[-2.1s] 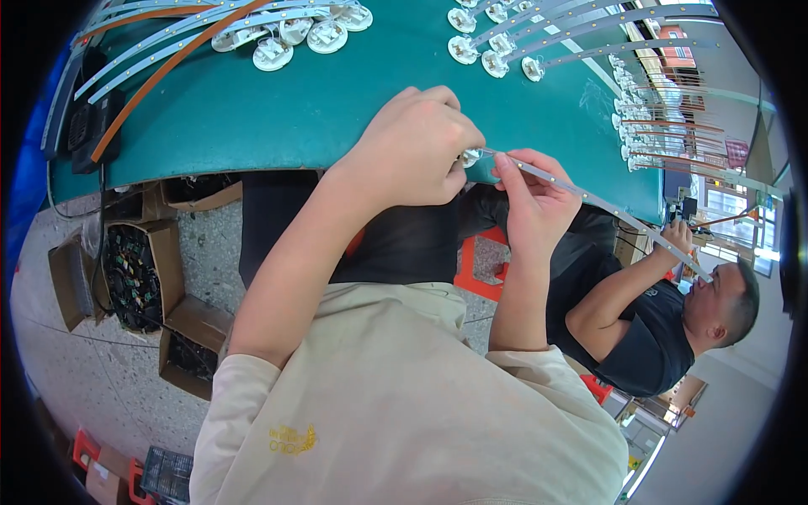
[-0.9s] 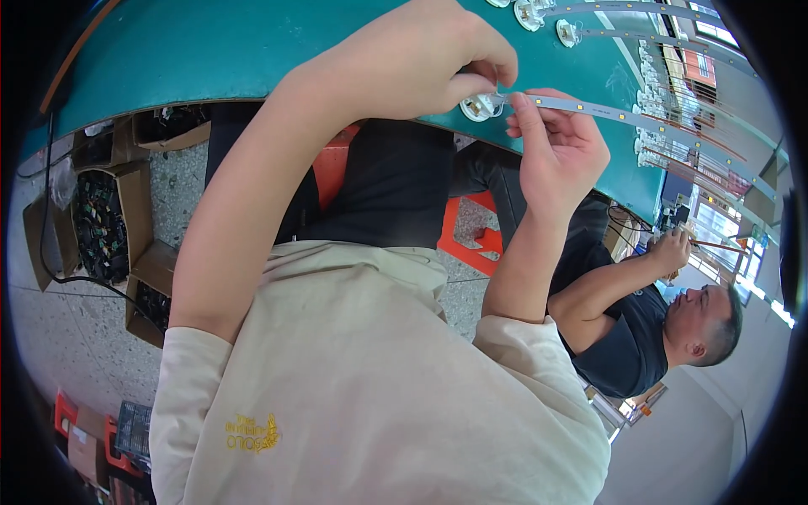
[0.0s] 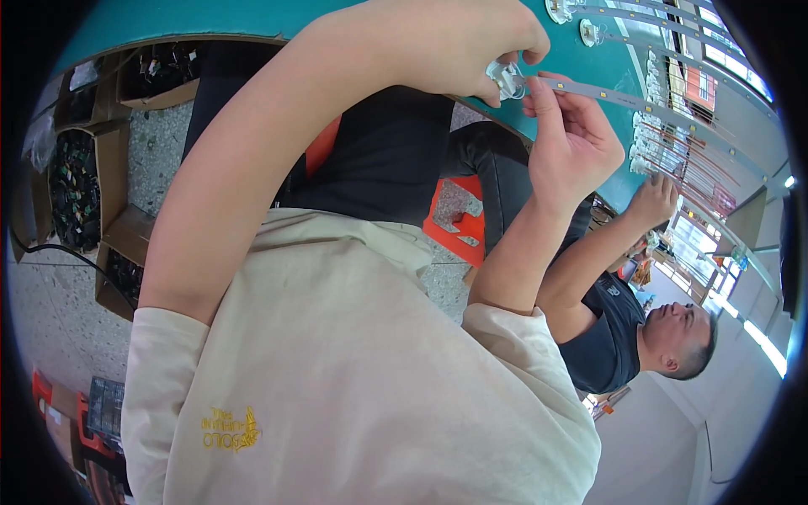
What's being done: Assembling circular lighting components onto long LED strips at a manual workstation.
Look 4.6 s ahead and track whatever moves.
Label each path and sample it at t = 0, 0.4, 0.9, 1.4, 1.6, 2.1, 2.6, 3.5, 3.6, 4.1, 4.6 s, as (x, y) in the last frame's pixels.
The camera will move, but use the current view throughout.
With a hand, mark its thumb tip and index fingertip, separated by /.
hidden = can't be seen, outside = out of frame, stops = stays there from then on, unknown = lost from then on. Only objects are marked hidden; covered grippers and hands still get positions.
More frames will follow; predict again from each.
LED strip with round white base: (644, 107) (653, 138) (659, 129) (647, 142) (662, 148) hidden hidden hidden hidden outside outside
left hand: (492, 79)/(501, 58) (497, 73)/(509, 53) (497, 67)/(506, 55) (503, 73)/(521, 60) (505, 92)/(520, 63) (667, 126)/(651, 63) unknown
right hand: (530, 83)/(538, 80) (533, 81)/(537, 89) (532, 82)/(537, 88) (532, 88)/(536, 91) (536, 92)/(543, 90) (708, 77)/(705, 69) unknown

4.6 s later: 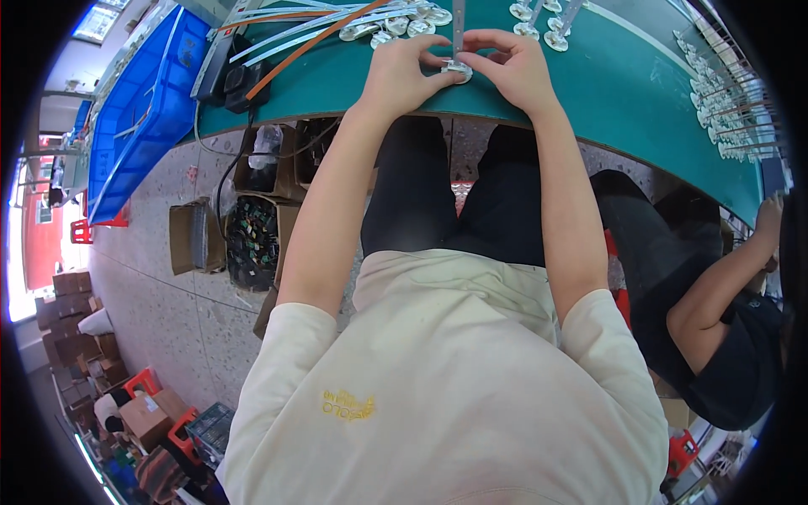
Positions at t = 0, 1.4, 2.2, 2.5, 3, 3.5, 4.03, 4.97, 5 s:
LED strip with round white base: (458, 19) (462, 39) (462, 27) (468, 16) (702, 47) outside outside stops
orange-backed LED strip with round white base: (309, 44) (309, 44) (309, 44) (309, 44) (309, 44) (309, 44) (309, 44) outside outside
left hand: (463, 78)/(448, 43) (469, 70)/(450, 53) (467, 78)/(450, 50) (469, 75)/(452, 48) (440, 59)/(430, 47) (441, 69)/(433, 57) (444, 72)/(437, 58) (449, 74)/(441, 65) (450, 74)/(441, 65)
right hand: (462, 55)/(459, 40) (465, 53)/(471, 50) (456, 59)/(461, 44) (470, 43)/(468, 30) (609, 64)/(612, 60) (597, 22)/(604, 22) (653, 39)/(671, 47) (378, 4)/outside outside

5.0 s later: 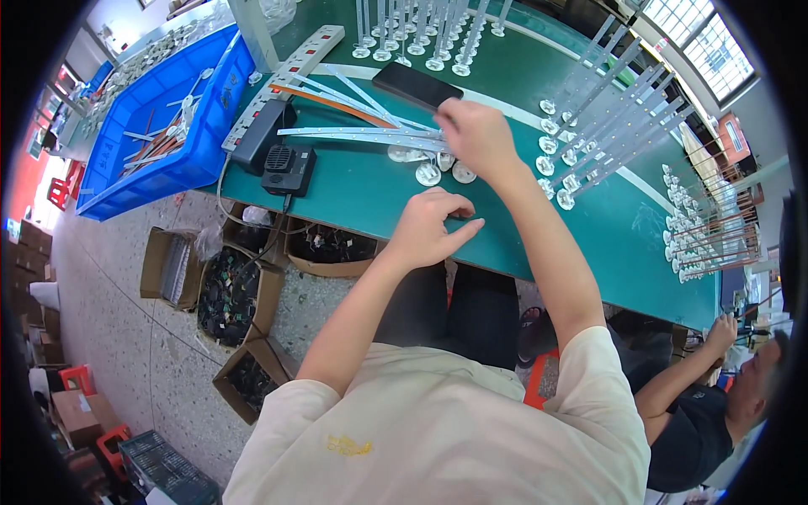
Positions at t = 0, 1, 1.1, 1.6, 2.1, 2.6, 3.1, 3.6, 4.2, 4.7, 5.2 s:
orange-backed LED strip with round white base: (419, 96) (567, 132) (593, 146) (582, 150) (579, 172) (579, 170) (590, 175) (591, 182) (618, 184) (631, 189) (617, 187)
left hand: (475, 224)/(470, 213) (502, 207)/(503, 196) (502, 208)/(505, 196) (501, 222)/(501, 202) (490, 232)/(501, 204) (494, 224)/(507, 190) (500, 235)/(491, 196) (490, 237)/(493, 202) (524, 230)/(513, 214) (538, 241)/(519, 219) (499, 238)/(542, 206)
right hand: (438, 122)/(443, 116) (508, 192)/(508, 183) (507, 196)/(506, 192) (506, 204)/(505, 195) (517, 202)/(516, 198) (511, 203)/(509, 197) (523, 199)/(522, 193) (529, 204)/(528, 199) (542, 200)/(545, 198) (557, 204)/(559, 203) (540, 221)/(538, 215)

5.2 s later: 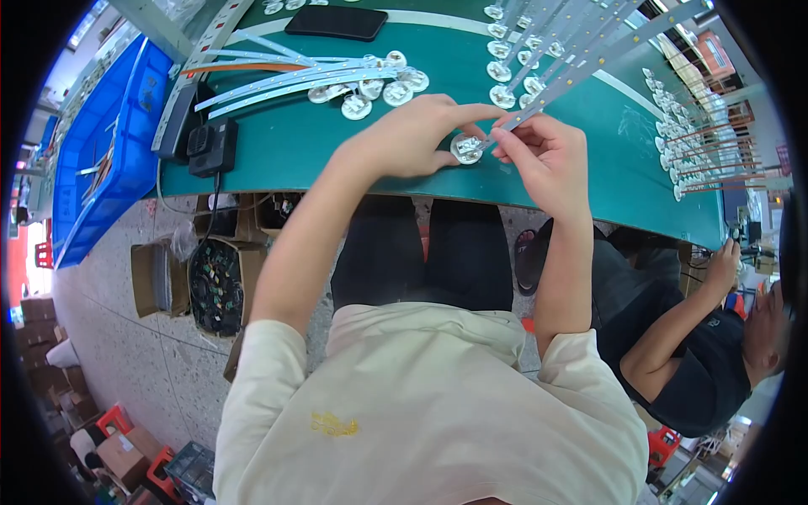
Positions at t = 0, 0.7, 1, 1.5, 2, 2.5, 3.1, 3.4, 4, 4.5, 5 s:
orange-backed LED strip with round white base: (583, 72) (564, 82) (555, 77) (463, 63) (519, 68) (521, 75) (532, 81) (532, 82) (530, 69) (554, 107) (545, 85)
left hand: (454, 160)/(499, 114) (454, 165)/(469, 143) (451, 159)/(467, 143) (454, 154)/(464, 145) (464, 171)/(462, 139) (447, 176)/(436, 164) (437, 175)/(434, 163) (442, 177)/(438, 153) (447, 167)/(438, 136) (445, 161)/(432, 141) (442, 164)/(436, 144)
right hand: (496, 131)/(493, 125) (479, 134)/(476, 130) (475, 135)/(475, 130) (470, 142)/(471, 136) (471, 130)/(474, 129) (462, 135)/(466, 132) (462, 143)/(466, 139) (459, 147)/(463, 145) (455, 141)/(460, 127) (462, 143)/(470, 139) (457, 139)/(463, 130)

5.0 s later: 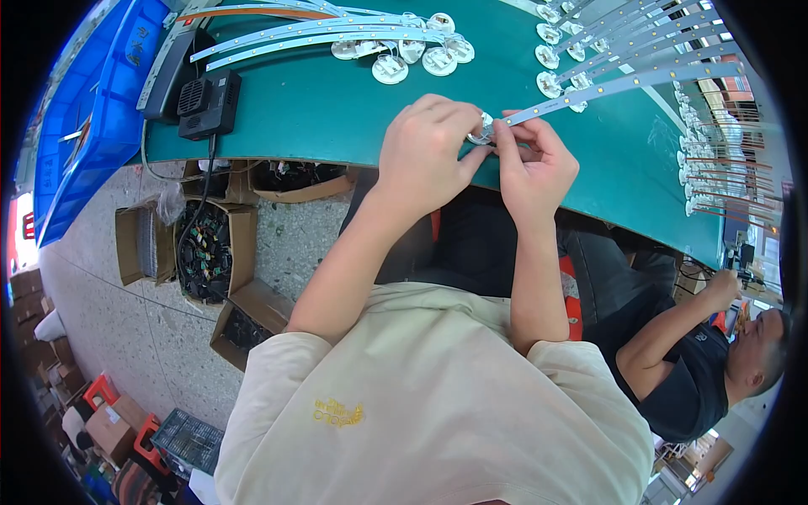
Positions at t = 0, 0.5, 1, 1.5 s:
orange-backed LED strip with round white base: (606, 88) (605, 89) (598, 88) (590, 67)
left hand: (479, 146)/(478, 124) (478, 145)/(489, 102) (492, 148)/(481, 116) (492, 147)/(484, 113)

